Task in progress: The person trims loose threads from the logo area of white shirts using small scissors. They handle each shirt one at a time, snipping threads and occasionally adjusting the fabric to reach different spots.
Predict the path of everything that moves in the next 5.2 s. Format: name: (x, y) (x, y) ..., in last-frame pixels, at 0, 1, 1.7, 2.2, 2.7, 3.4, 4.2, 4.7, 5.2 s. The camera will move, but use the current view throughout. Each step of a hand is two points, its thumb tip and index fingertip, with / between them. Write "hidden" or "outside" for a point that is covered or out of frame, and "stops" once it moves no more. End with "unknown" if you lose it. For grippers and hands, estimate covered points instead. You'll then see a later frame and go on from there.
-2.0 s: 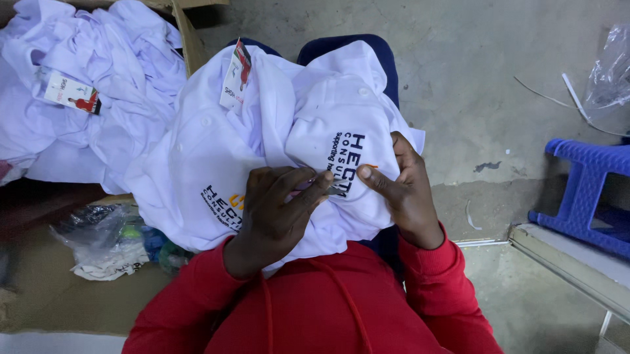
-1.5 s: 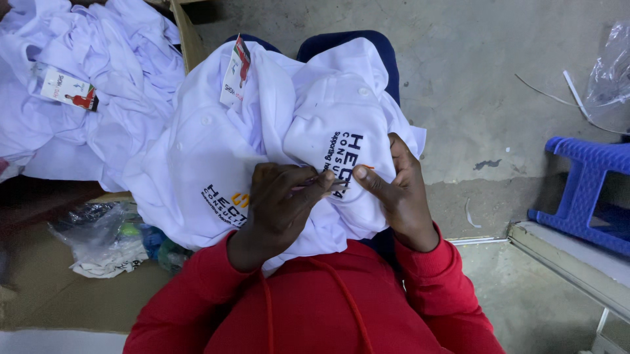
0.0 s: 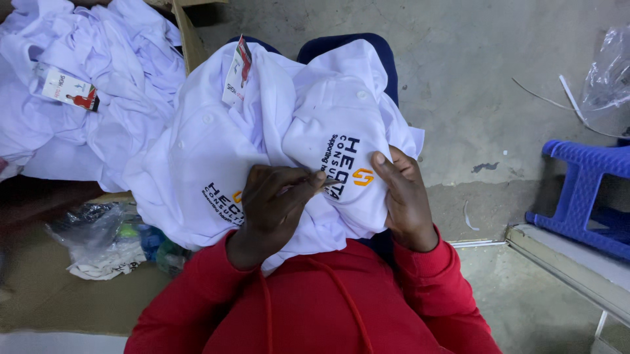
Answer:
small metal thread scissors: (325, 182) (338, 209) (338, 207) (338, 209) (338, 209) (339, 203) (336, 202) (325, 200) (313, 197)
white polo shirt with logo: (212, 153) (212, 153) (212, 153) (212, 153) (212, 153) (212, 153) (212, 153) (223, 168) (233, 151)
left hand: (314, 191)/(326, 184) (342, 229)/(334, 201) (340, 225)/(333, 199) (342, 227)/(335, 200) (340, 227)/(333, 202) (338, 220)/(341, 204) (335, 218)/(339, 201) (190, 177)/(185, 160) (251, 193)/(237, 171)
right hand: (372, 155)/(356, 160) (369, 174)/(354, 183) (368, 173)/(351, 179) (367, 174)/(354, 184) (367, 175)/(353, 185) (365, 171)/(348, 185) (364, 168)/(350, 180) (313, 202)/(313, 196) (286, 189)/(314, 201)

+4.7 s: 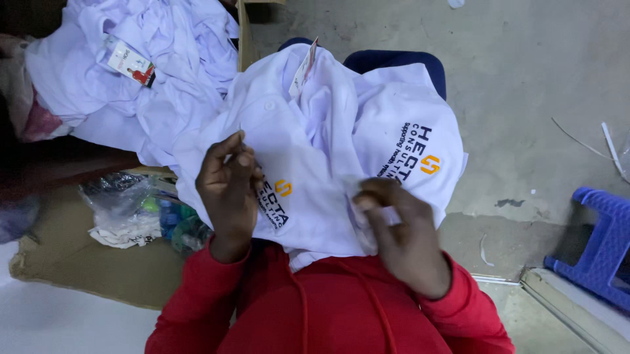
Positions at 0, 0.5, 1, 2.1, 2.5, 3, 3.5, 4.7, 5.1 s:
small metal thread scissors: (373, 203) (363, 198) (353, 193) (353, 195) (357, 194) (343, 219) (340, 227) (351, 222) (347, 221)
white polo shirt with logo: (276, 157) (284, 144) (304, 148) (300, 145) (299, 144) (292, 157) stops
left hand: (246, 161)/(242, 144) (301, 185)/(292, 162) (336, 202)/(350, 195) (342, 198)/(354, 198) (342, 199)/(352, 197) (341, 236)/(336, 210) (335, 238)/(337, 221) (335, 231)/(349, 222) (330, 232)/(344, 220)
right hand: (362, 204)/(360, 198) (336, 187)/(360, 203) (382, 192)/(393, 195) (377, 191)/(385, 192) (377, 194)/(385, 197) (355, 217)/(351, 186) (365, 201)/(362, 185) (357, 190)/(362, 185) (355, 194)/(364, 186)

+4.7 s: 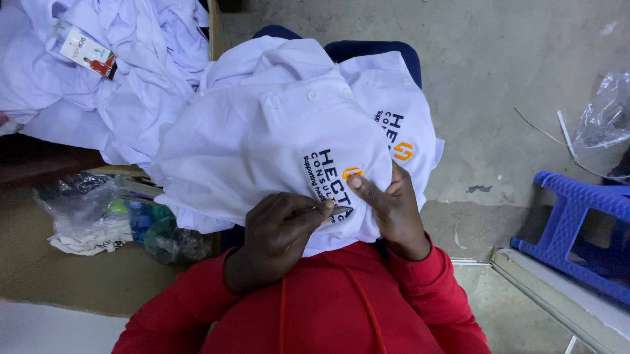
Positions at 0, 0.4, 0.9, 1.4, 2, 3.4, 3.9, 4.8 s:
small metal thread scissors: (337, 210) (333, 209) (335, 209) (326, 206) (329, 208) (330, 203) (319, 200) (325, 200)
left hand: (321, 220)/(335, 211) (316, 222)/(330, 208) (318, 220)/(333, 208) (319, 219)/(325, 197) (324, 224)/(328, 200) (318, 218)/(328, 205) (314, 213)/(319, 192) (317, 216)/(325, 197)
right hand: (342, 177)/(347, 173) (341, 181)/(348, 173) (342, 181)/(348, 173) (346, 181)/(350, 173) (348, 178)/(356, 173) (348, 180)/(352, 172) (355, 178)/(353, 169) (358, 182)/(352, 173)

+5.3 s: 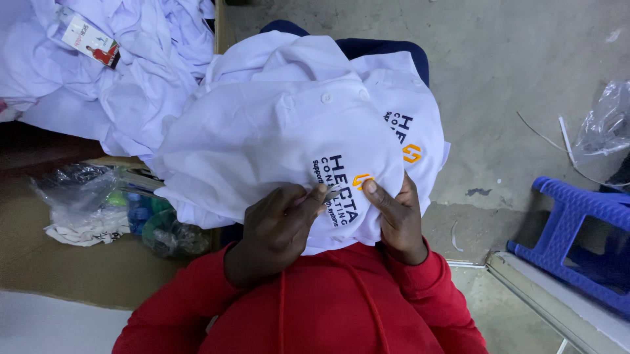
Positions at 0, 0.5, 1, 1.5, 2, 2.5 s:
right hand: (367, 182)/(363, 174) (368, 186)/(367, 176) (368, 187)/(363, 178) (365, 189)/(354, 164) (361, 178)/(364, 152) (360, 173)/(358, 150)

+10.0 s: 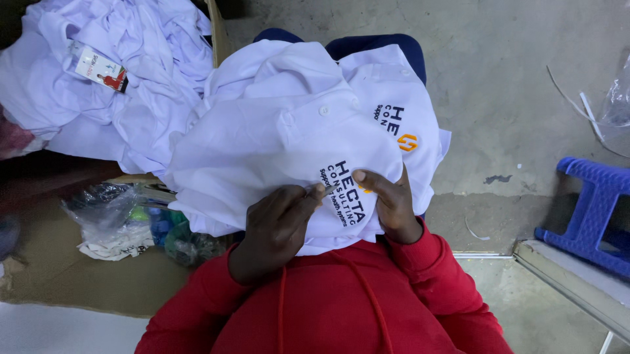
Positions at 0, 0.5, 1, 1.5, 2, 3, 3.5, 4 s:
small metal thread scissors: (326, 192) (326, 205) (328, 204) (328, 199) (325, 199) (330, 211) (331, 206) (326, 207)
left hand: (314, 205)/(327, 196) (320, 217)/(325, 201) (325, 218)/(329, 201) (316, 213)/(330, 204) (318, 211)/(328, 198) (324, 226)/(330, 209) (323, 221)/(334, 208) (317, 218)/(328, 206)
right hand: (362, 180)/(363, 157) (363, 176)/(363, 154) (362, 177)/(362, 154) (360, 179)/(358, 154) (359, 180)/(355, 155) (359, 180)/(352, 152) (356, 182)/(347, 152) (356, 183)/(346, 152)

